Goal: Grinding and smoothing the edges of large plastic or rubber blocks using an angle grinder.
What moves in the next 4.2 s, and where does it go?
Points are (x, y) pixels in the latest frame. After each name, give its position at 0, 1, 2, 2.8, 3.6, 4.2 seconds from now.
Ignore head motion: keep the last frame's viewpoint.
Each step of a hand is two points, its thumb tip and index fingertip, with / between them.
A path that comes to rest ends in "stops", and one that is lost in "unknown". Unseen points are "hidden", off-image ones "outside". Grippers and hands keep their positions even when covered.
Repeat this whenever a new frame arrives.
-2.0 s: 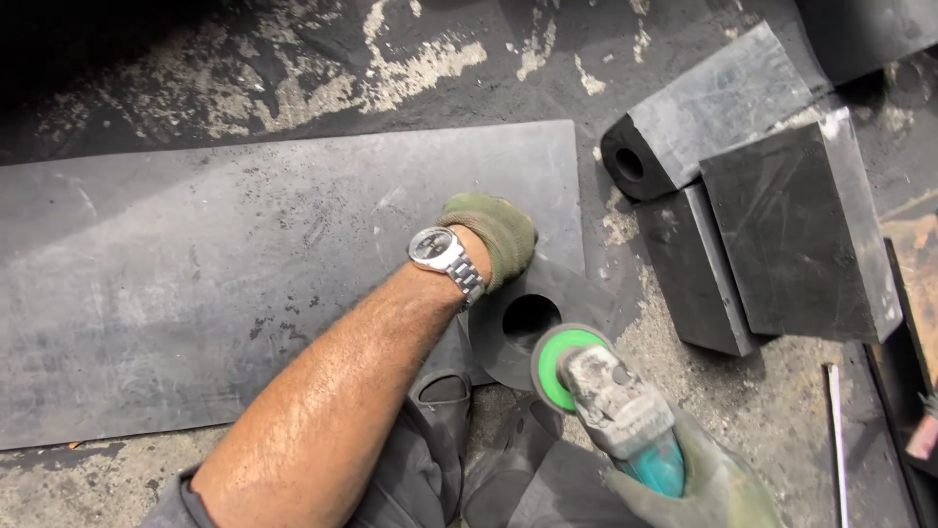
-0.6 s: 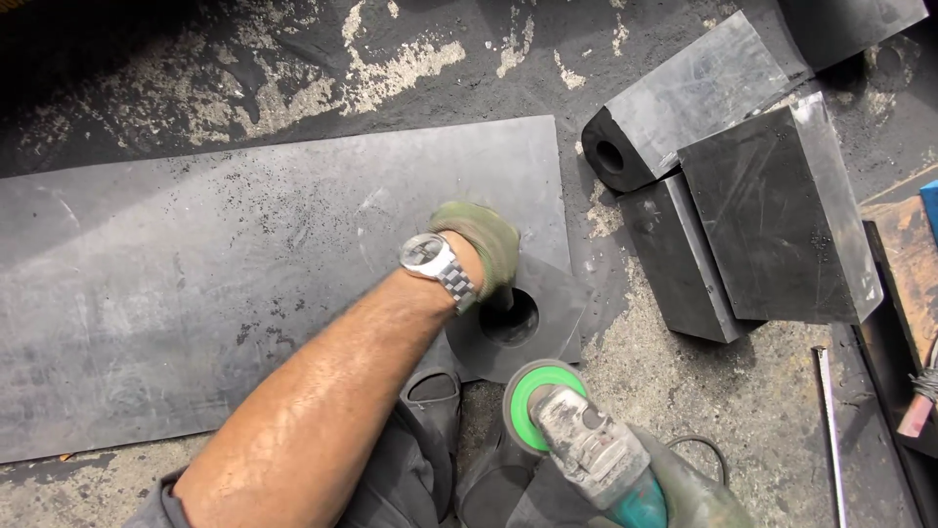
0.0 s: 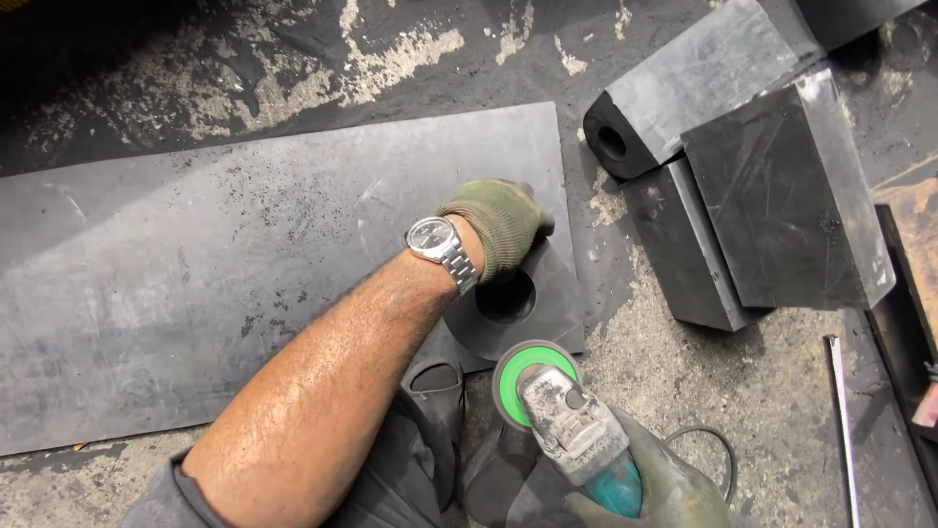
teal angle grinder with green disc: (589, 447) (611, 434) (617, 424) (618, 405) (616, 382) (600, 414)
left hand: (524, 241)/(543, 233) (520, 237)/(544, 230) (515, 227)/(541, 214) (498, 226)/(502, 221) (497, 231)/(512, 218) (497, 221)/(510, 214)
right hand: (577, 496)/(611, 401) (598, 487)/(635, 409) (601, 476)/(638, 396) (585, 458)/(624, 379) (589, 435)/(636, 365) (594, 462)/(631, 379)

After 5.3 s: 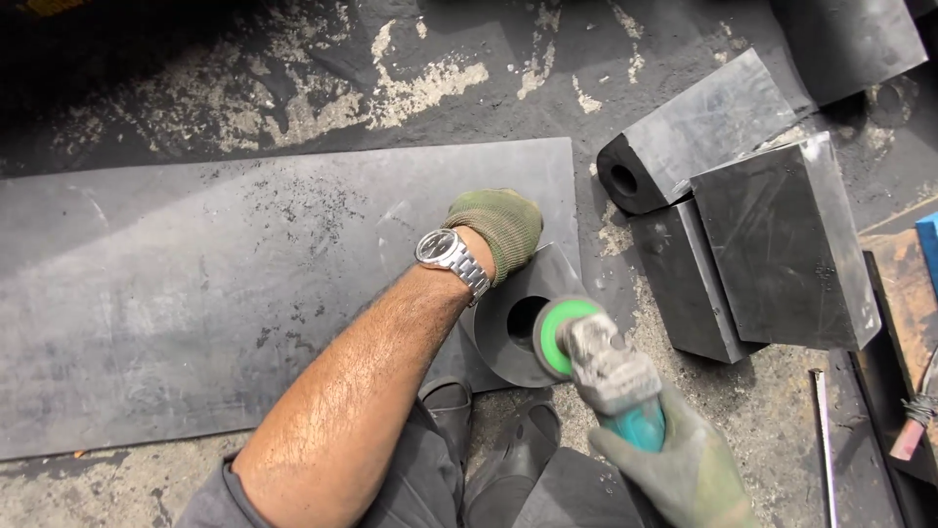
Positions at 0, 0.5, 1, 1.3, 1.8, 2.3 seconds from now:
teal angle grinder with green disc: (623, 393) (627, 377) (631, 348) (645, 366) (724, 422) (790, 432)
left hand: (517, 235)/(516, 236) (518, 232)/(517, 230) (512, 225)/(513, 224) (508, 223)/(510, 222) (504, 222)/(504, 223) (646, 386)/(637, 285)
right hand: (589, 433)/(635, 374) (595, 419)/(649, 366) (593, 384)/(645, 352) (613, 405)/(655, 373) (687, 467)/(733, 414) (769, 463)/(765, 430)

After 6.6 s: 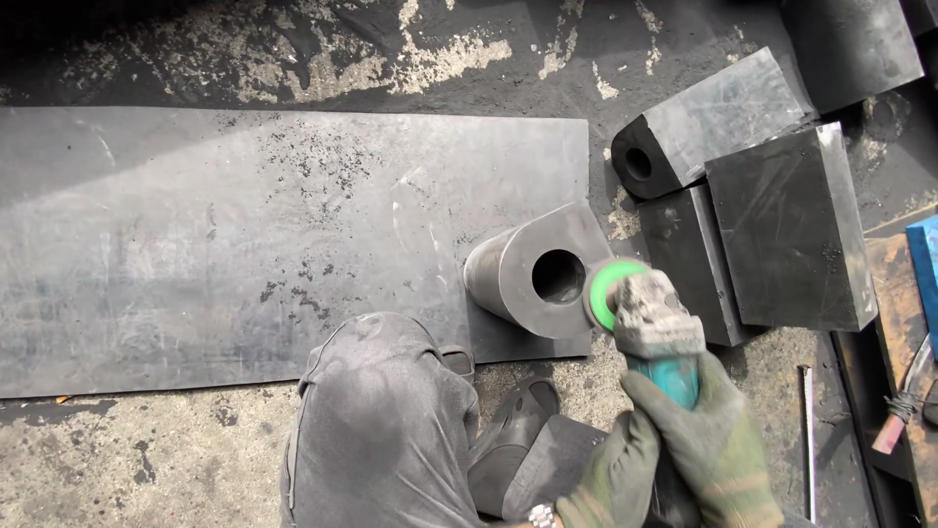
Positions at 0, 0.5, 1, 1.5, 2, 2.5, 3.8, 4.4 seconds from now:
teal angle grinder with green disc: (661, 349) (646, 326) (658, 328) (620, 297) (630, 278) (691, 327) (781, 455) (777, 444)
rounded dark rubber block with bore hole: (539, 273) (539, 273) (539, 273) (539, 273) (539, 273) (539, 273) (564, 275) (570, 272)
right hand: (629, 381)/(659, 362) (619, 361)/(654, 335) (629, 360)/(658, 340) (598, 340)/(623, 310) (587, 319)/(625, 290) (672, 386)/(659, 348) (768, 472)/(722, 443) (768, 474)/(733, 429)

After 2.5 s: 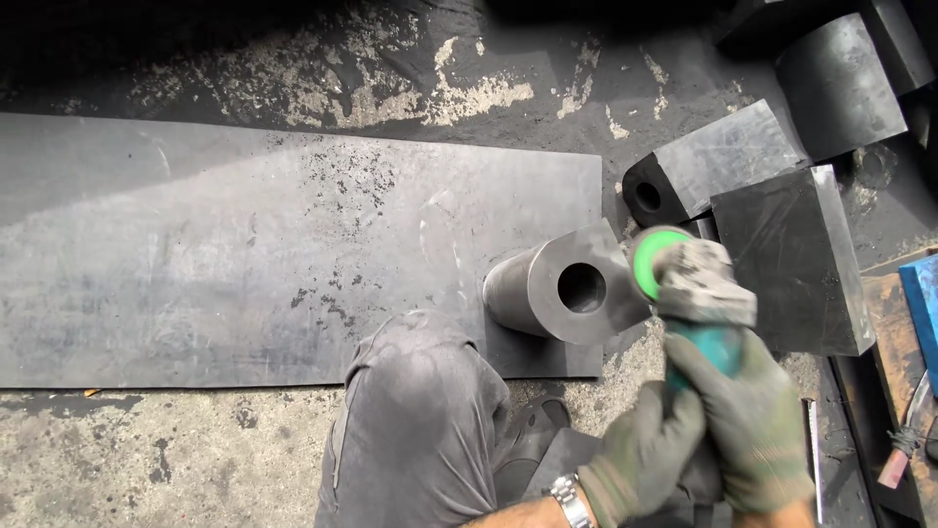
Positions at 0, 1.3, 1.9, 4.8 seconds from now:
teal angle grinder with green disc: (703, 320) (791, 442) (787, 433) hidden
rounded dark rubber block with bore hole: (566, 287) (586, 276) (593, 272) (408, 245)
left hand: (692, 402)/(669, 400) (603, 203)/(558, 198) (590, 174)/(558, 176) (338, 221)/(338, 234)
right hand: (686, 376)/(674, 341) (779, 455)/(735, 432) (779, 457)/(745, 421) unknown

